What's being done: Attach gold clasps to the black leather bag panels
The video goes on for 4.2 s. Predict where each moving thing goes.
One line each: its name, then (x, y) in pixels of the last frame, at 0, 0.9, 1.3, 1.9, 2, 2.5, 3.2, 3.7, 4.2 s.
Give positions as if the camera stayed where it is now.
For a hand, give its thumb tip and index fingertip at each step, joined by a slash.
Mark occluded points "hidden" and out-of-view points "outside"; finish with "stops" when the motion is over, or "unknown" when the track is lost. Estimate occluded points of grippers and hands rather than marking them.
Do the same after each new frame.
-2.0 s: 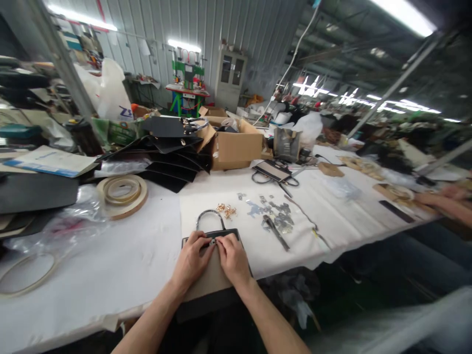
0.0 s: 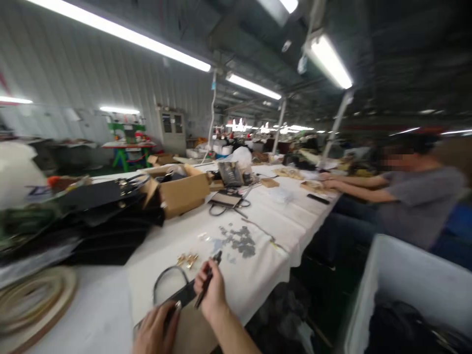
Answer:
black-handled metal hand tool: (208, 279) (211, 281) (212, 273) (215, 275) (208, 278) (200, 289) (199, 293) (193, 294) (188, 283)
left hand: (219, 300)/(220, 281) (178, 334)/(183, 316) stops
right hand: (209, 261)/(206, 271) (200, 269)/(205, 276) (196, 285)/(202, 277) (204, 263)/(207, 273) (201, 264)/(204, 278) (196, 269)/(199, 293) (194, 275)/(196, 298) (184, 278)/(188, 299) (181, 267)/(186, 289)

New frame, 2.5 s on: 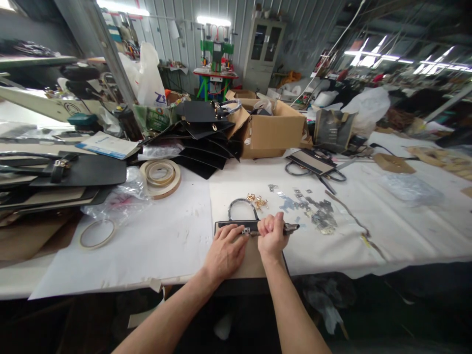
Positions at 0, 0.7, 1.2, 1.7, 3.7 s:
black-handled metal hand tool: (277, 230) (274, 232) (268, 229) (264, 218) (265, 210)
left hand: (244, 245)/(249, 237) (244, 245)/(249, 238) (243, 244)/(248, 237) (243, 244)/(249, 236) (243, 231)/(244, 224)
right hand: (282, 213)/(273, 232) (279, 217)/(271, 234) (267, 213)/(263, 230) (264, 202)/(261, 221) (266, 192)/(258, 204)

